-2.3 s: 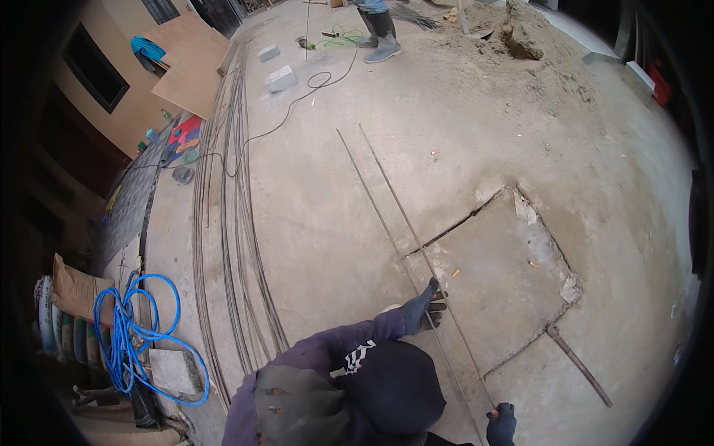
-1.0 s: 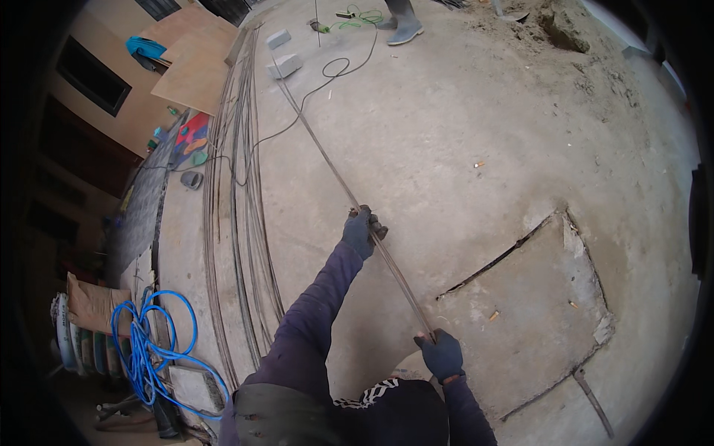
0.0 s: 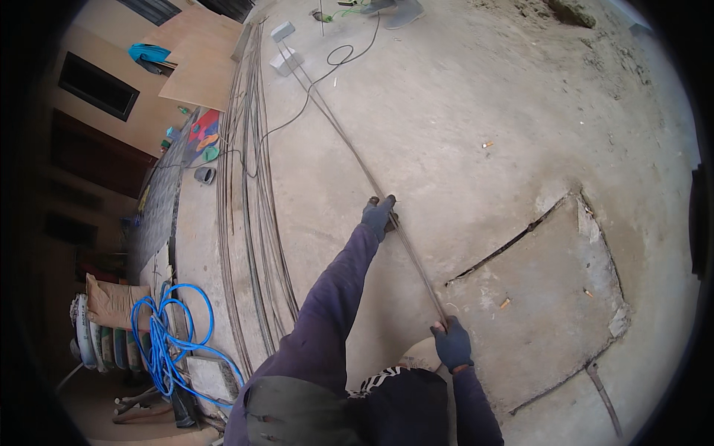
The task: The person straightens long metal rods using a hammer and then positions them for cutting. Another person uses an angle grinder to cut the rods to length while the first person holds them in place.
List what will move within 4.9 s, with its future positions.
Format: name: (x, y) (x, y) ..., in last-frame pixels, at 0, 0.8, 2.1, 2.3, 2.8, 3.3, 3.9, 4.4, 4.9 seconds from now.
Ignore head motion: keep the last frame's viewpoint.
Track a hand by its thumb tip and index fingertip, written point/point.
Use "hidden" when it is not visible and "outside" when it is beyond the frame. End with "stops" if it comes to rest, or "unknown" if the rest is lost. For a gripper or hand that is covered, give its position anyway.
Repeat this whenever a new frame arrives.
pair of long steel rods: (388, 212) (381, 178) (381, 178) (381, 178) (381, 178) (381, 178) (357, 155) (337, 159) (342, 157)
left hand: (391, 199)/(382, 201) outside outside/(253, 4) outside/(255, 5) outside (325, 96)/(328, 114) (310, 100)/(315, 104) (301, 103)/(306, 106) (312, 109)/(315, 110)

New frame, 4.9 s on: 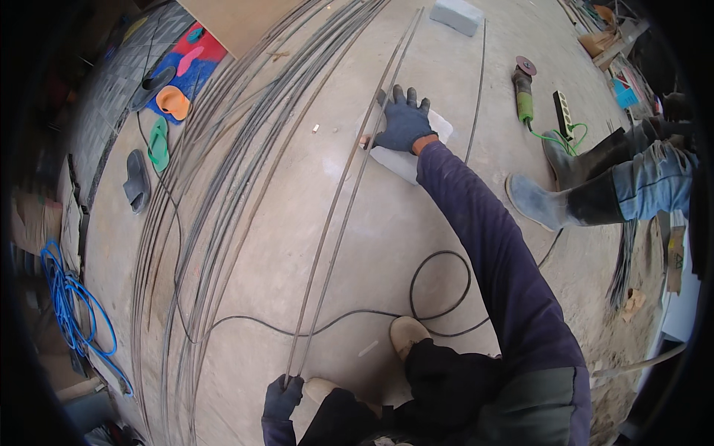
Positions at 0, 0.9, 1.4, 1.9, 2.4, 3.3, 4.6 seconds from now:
pair of long steel rods: (301, 340) (328, 324) (373, 321) (367, 325) (374, 312) (356, 354) (375, 297)
white concrete block: (411, 145) (442, 154) stops
white chalk stick: (367, 349) (367, 349) (367, 349) (367, 349) (367, 349) hidden (412, 289)
left hand: (298, 377)/(299, 385) (319, 371)/(322, 382) (422, 210)/(417, 230) (362, 300)/(357, 292) (376, 328)/(373, 319) (332, 311)/(334, 308) (376, 323)/(360, 298)
right hand: (367, 148)/(380, 95) (413, 192)/(423, 170) (357, 330)/(351, 335) (396, 239)/(387, 257) (467, 176)/(458, 186) (379, 351)/(372, 343) (411, 289)/(410, 286)

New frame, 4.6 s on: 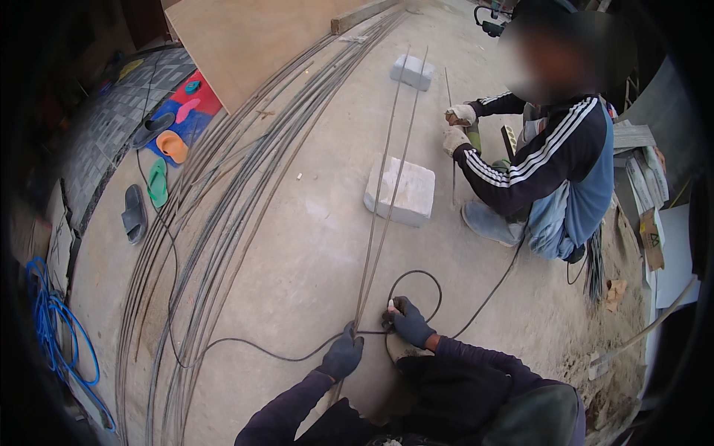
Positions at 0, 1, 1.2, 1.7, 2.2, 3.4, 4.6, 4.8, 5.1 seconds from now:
white chalk stick: (390, 304) (386, 219) (386, 219) (389, 219) (391, 223) (391, 224) (399, 229) (436, 187) (428, 211)
left hand: (362, 339)/(345, 319) (369, 347)/(347, 317) (368, 348)/(346, 320) (368, 345)/(357, 335) (369, 341)/(366, 349) stops
right hand: (390, 305)/(388, 305) (376, 225)/(384, 227) (377, 226)/(382, 227) (380, 225)/(382, 229) (382, 223)/(382, 229) (384, 222)/(383, 228) (392, 222)/(395, 224) (428, 187)/(426, 187) (425, 209)/(425, 209)

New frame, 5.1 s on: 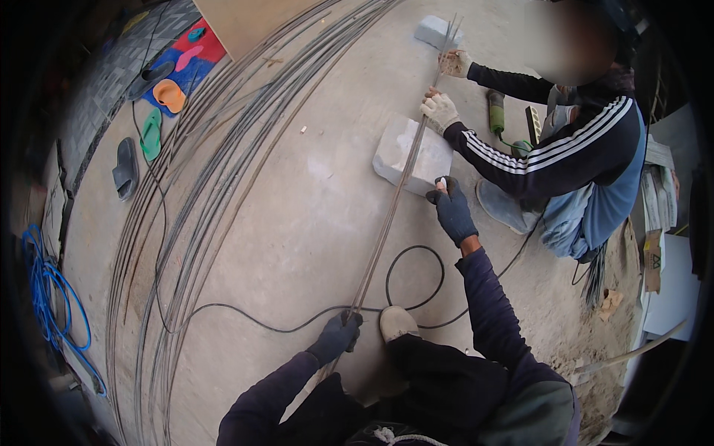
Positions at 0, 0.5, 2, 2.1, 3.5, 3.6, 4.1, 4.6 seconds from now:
white chalk stick: (443, 184) (430, 196) (418, 180) (416, 180) (403, 180) (424, 205) (407, 277) (426, 265)
left hand: (359, 314)/(360, 323) (360, 315)/(361, 324) (361, 318)/(361, 325) (361, 318)/(361, 325) (363, 317)/(362, 325) (362, 316)/(362, 324) (358, 313)/(362, 321) (366, 281)/(364, 296)
right hand: (440, 181)/(439, 180) (428, 197)/(426, 195) (423, 185)/(425, 180) (422, 185)/(424, 179) (411, 191)/(414, 185) (426, 210)/(430, 204) (405, 277)/(411, 274) (417, 305)/(421, 307)

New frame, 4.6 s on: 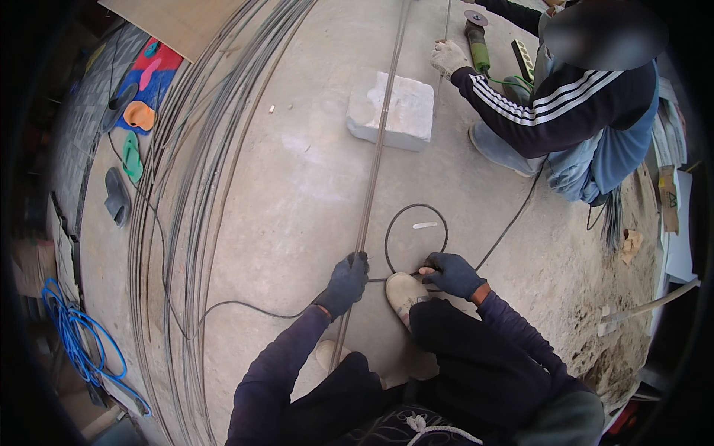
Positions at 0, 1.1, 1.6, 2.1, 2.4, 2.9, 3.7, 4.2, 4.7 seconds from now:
pair of long steel rods: (357, 259) (368, 250) (360, 264) (366, 261) (368, 262) (366, 262) (365, 262) (368, 264) (371, 272)
left hand: (363, 253)/(364, 268) (389, 183)/(386, 189) (346, 311)/(351, 315) (357, 311)/(363, 321) (360, 311)/(368, 317) (357, 313)/(365, 317) (353, 309)/(364, 317) (356, 309)/(363, 317) (358, 310)/(367, 321)
right hand: (422, 270)/(428, 271) (363, 237)/(356, 239) (362, 198)/(353, 212) (384, 151)/(374, 171) (390, 148)/(377, 170) (390, 150)/(377, 171) (389, 151)/(378, 171) (386, 149)/(385, 162) (390, 144)/(392, 161)

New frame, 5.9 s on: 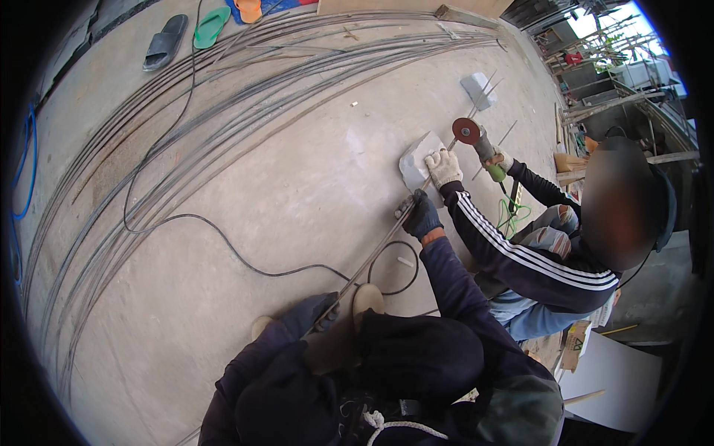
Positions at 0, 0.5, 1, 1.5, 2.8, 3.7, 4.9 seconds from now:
pair of long steel rods: (348, 285) (347, 286) (351, 291) (351, 291) (345, 296) (344, 295) (334, 301)
left hand: (332, 294)/(334, 310) (334, 292)/(335, 310) (348, 299)/(351, 305) (348, 286)/(348, 305) (341, 307)/(331, 295) (340, 312)/(331, 298) (331, 312)/(327, 303)

